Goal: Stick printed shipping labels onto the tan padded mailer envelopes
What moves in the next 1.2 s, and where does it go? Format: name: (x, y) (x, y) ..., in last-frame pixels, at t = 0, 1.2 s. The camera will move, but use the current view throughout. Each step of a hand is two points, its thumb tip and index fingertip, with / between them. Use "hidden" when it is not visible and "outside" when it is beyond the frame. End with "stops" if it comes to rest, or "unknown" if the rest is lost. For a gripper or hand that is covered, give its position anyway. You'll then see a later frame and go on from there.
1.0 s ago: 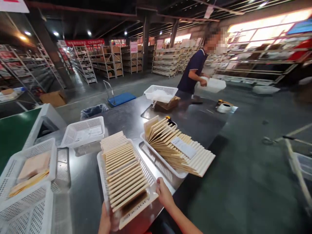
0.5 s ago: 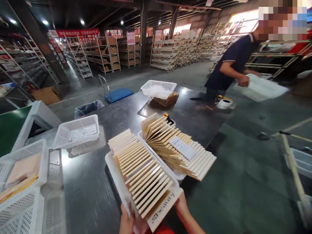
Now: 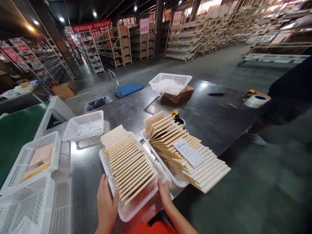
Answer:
white perforated plastic basket: (130, 179) (124, 161)
stack of tan padded mailer envelopes: (128, 166) (114, 158)
left hand: (116, 188)/(109, 177) (112, 183)/(97, 175)
right hand: (159, 178)/(161, 179) (118, 142)/(117, 141)

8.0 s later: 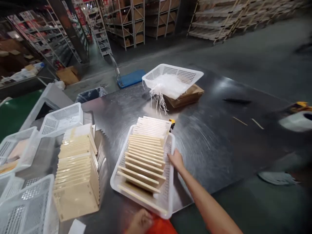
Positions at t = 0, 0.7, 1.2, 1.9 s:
white perforated plastic basket: (145, 172) (145, 139) (139, 142) (139, 119)
stack of tan padded mailer envelopes: (145, 156) (128, 154) (115, 152) (115, 144)
right hand: (170, 153)/(171, 152) (129, 120)/(128, 118) (120, 130)/(119, 128) (123, 104)/(121, 100)

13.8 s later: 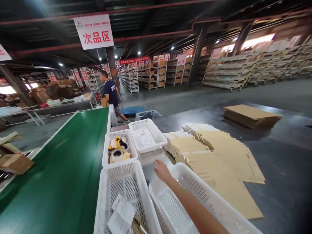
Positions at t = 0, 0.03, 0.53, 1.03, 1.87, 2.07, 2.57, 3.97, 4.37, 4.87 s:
white perforated plastic basket: (147, 135) (147, 135) (148, 132) (154, 175) (158, 222) outside stops
loose printed shipping labels: (144, 138) (144, 138) (144, 138) (145, 169) (160, 206) (164, 216) (148, 233) outside outside outside
right hand: (156, 168)/(153, 163) (155, 165)/(152, 160) (150, 145)/(151, 145) (170, 222)/(173, 231) unknown

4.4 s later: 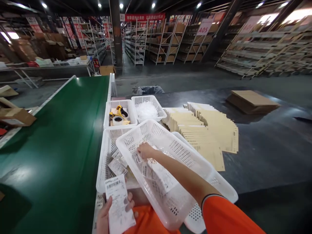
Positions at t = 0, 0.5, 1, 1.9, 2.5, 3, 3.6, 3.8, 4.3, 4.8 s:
loose printed shipping labels: (119, 203) (116, 196) (120, 195) (128, 193) (131, 211) (137, 205) (129, 206) (125, 203) (135, 198) (126, 208)
left hand: (115, 195)/(124, 185) (113, 186)/(118, 176) unknown
right hand: (144, 157)/(139, 153) (146, 138)/(146, 141) (138, 161)/(138, 151) (159, 160)/(155, 164) (169, 181)/(164, 174) (142, 190)/(140, 196) (163, 175)/(157, 164) (169, 162)/(166, 164) (138, 172)/(128, 168) (158, 172)/(157, 168)

